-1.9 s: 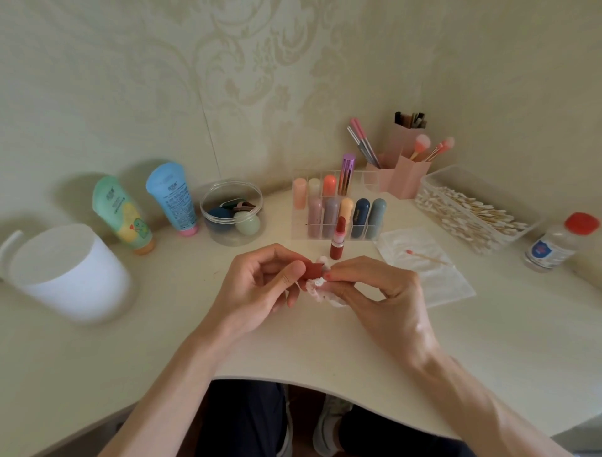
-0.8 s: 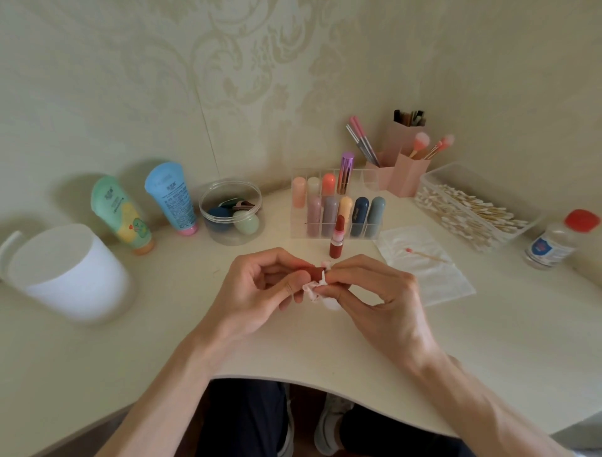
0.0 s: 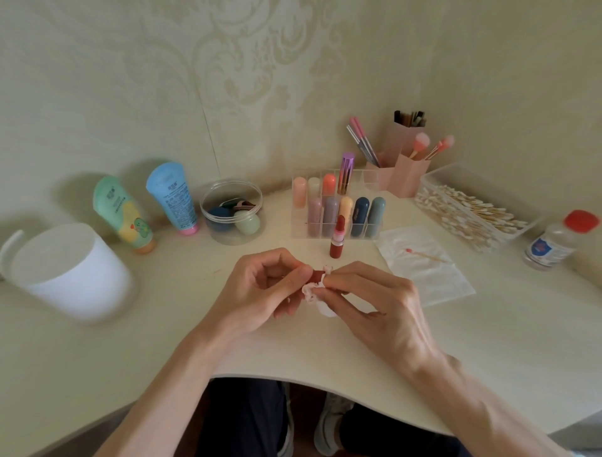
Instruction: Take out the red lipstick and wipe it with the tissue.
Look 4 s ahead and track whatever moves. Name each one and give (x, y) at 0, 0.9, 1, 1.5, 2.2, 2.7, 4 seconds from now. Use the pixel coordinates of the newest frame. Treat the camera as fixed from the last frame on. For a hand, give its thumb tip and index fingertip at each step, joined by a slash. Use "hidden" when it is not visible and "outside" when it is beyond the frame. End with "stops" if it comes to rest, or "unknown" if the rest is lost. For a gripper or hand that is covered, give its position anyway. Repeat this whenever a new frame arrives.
red lipstick cap: (315, 276) (313, 267) (314, 267) (312, 266) (309, 266) (308, 265) (310, 271)
crumpled stained tissue: (319, 297) (321, 288) (319, 288) (319, 291) (320, 290) (338, 277) (353, 277)
left hand: (311, 265)/(310, 279) (304, 260)/(310, 267) (305, 267)/(309, 270) (309, 272)/(306, 265) (309, 275)/(309, 265) (299, 265)/(307, 258) (297, 266)/(308, 270)
right hand: (322, 287)/(327, 281) (324, 278)/(323, 274) (323, 280)/(322, 276) (322, 275)/(320, 273) (323, 280)/(321, 274) (351, 270)/(340, 259) (351, 271)/(350, 269)

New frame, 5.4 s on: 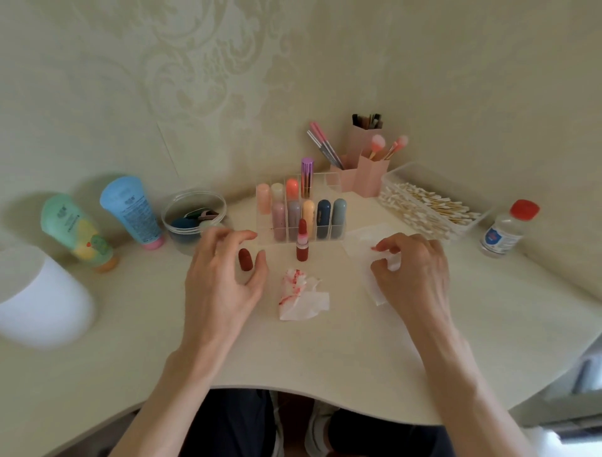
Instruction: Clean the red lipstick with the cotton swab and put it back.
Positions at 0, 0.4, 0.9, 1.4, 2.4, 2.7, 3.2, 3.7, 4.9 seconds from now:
red lipstick: (302, 244) (302, 244) (301, 237) (284, 241) (278, 249) (279, 248) stops
cotton swab: (377, 249) (391, 251) (351, 241) (293, 246) (287, 253) stops
left hand: (262, 255)/(254, 238) (309, 254)/(294, 250) (307, 251)/(303, 246) (290, 267)/(291, 258) (287, 274)/(281, 247) (290, 274)/(286, 252) (289, 273)/(294, 250) (278, 262)/(292, 253) (283, 264)/(291, 254)
right hand: (386, 262)/(382, 248) (400, 252)/(399, 248) (353, 250)/(341, 244) (314, 253)/(312, 253) (298, 257)/(290, 253) (299, 257)/(292, 252) (299, 258)/(290, 254) (301, 257)/(292, 251) (302, 256)/(298, 260)

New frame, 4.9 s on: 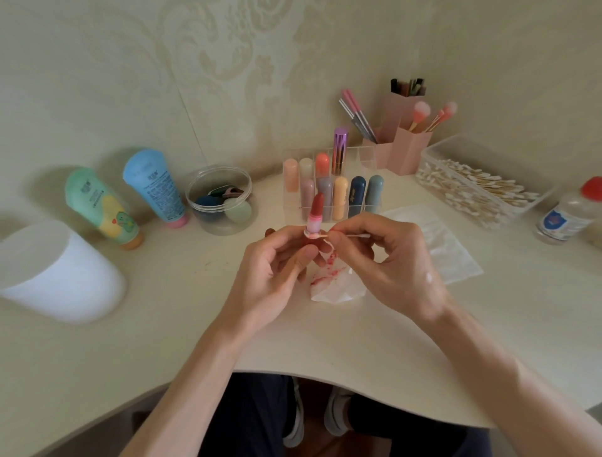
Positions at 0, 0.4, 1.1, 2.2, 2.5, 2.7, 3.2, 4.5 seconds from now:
red lipstick: (314, 226) (312, 229) (313, 227) (314, 222) (316, 215) (330, 210) (352, 215) (347, 215)
cotton swab: (332, 236) (328, 237) (327, 235) (346, 218) (371, 211) (381, 210) (392, 229) (351, 241)
left hand: (315, 247)/(323, 236) (323, 257)/(328, 242) (306, 242)/(319, 231) (311, 246)/(316, 230) (319, 237)/(314, 224) (332, 231)/(328, 220) (353, 228)/(348, 219) (278, 247)/(277, 226)
right hand: (336, 238)/(331, 243) (332, 239)/(323, 238) (333, 240)/(325, 238) (352, 222)/(348, 225) (370, 213)/(365, 220) (381, 212)/(375, 219) (384, 227)/(384, 234) (346, 240)/(340, 245)

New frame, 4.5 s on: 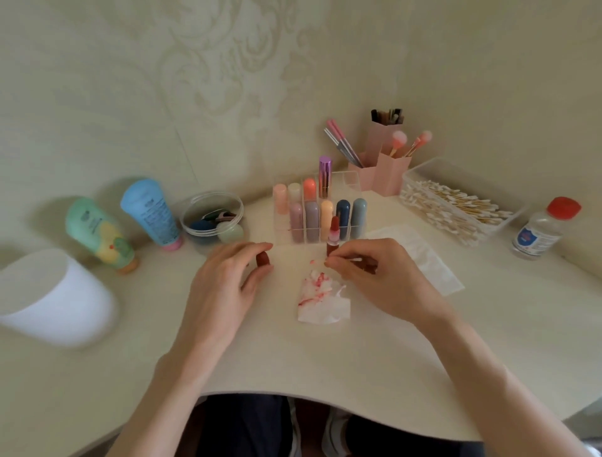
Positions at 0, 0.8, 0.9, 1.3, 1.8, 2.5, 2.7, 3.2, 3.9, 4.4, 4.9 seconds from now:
red lipstick cap: (262, 259) (280, 266) (282, 268) (281, 268) (280, 271) (280, 269) (278, 269) (282, 272) (275, 266) (278, 271) (277, 272)
cotton swab: (337, 261) (310, 268) (309, 269) (306, 274) (299, 284) (303, 273) (300, 280) (307, 272) (306, 270) (298, 283) (299, 284)
left hand: (269, 268)/(267, 248) (269, 267)/(276, 257) (273, 269)/(279, 260) (271, 268)/(276, 262) (271, 268)/(276, 261) (269, 269)/(275, 262) (267, 268)/(272, 258) (272, 272)/(276, 264) (263, 267)/(270, 257) stops
right hand: (332, 260)/(327, 265) (317, 267)/(314, 273) (314, 268)/(311, 270) (311, 269)/(311, 266) (305, 281)/(306, 278) (310, 269)/(313, 270) (308, 275)/(309, 278) (313, 268)/(315, 269) (314, 268)/(315, 268) (307, 279)/(308, 282) (307, 279)/(309, 283)

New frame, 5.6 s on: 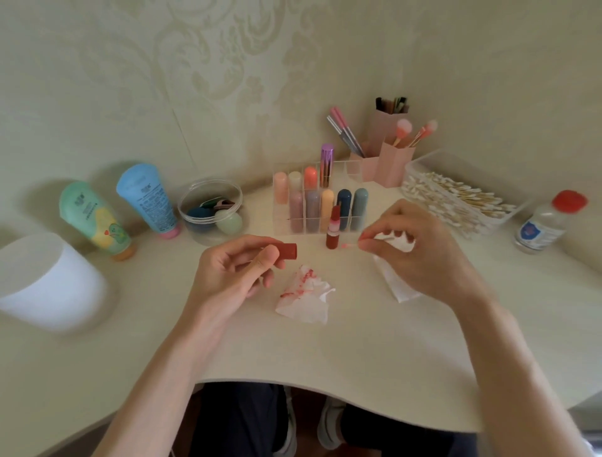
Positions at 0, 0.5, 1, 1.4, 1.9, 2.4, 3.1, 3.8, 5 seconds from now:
red lipstick cap: (285, 251) (321, 238) (284, 234) (270, 243) (257, 251) (255, 250) (252, 248) (279, 233) (291, 243)
red lipstick: (333, 231) (333, 231) (333, 231) (320, 235) (299, 236) (300, 239) (308, 252) (319, 234) (320, 246)
cotton swab: (361, 245) (409, 245) (410, 246) stops
left hand: (274, 249)/(280, 247) (323, 248)/(327, 229) (291, 246)/(291, 234) (302, 240)/(306, 220) (298, 235)/(303, 229) (295, 233)/(300, 230) (306, 247)/(293, 249) (291, 236)/(281, 224) (302, 251)/(299, 232)
right hand: (360, 243)/(359, 242) (403, 242)/(400, 234) (325, 244)/(341, 238) (317, 254)/(316, 249) (309, 262)/(307, 262) (305, 261)/(310, 249) (305, 259)/(325, 254) (321, 245)/(322, 223) (317, 256)/(316, 236)

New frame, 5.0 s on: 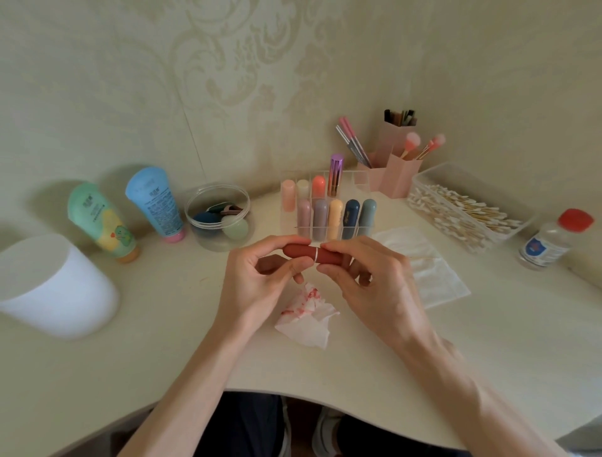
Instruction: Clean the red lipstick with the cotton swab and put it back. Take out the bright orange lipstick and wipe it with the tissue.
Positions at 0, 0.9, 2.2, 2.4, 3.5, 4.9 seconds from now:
red lipstick cap: (299, 252) (281, 189) (287, 212) stops
red lipstick: (328, 256) (289, 211) (290, 229) stops
bright orange lipstick: (288, 204) (288, 204) hidden hidden (326, 243) (310, 249)
peach lipstick cap: (288, 188) (288, 188) (288, 186) (289, 183) (261, 255) hidden
left hand: (311, 261)/(308, 242) (288, 199)/(279, 185) (289, 183)/(297, 178) (293, 183)/(296, 175) (271, 260)/(273, 247) (301, 248)/(308, 240)
right hand: (325, 266)/(326, 246) (345, 255)/(338, 235) (352, 253)/(342, 236) (352, 253)/(342, 235) (330, 260)/(334, 246) (336, 247)/(316, 275)

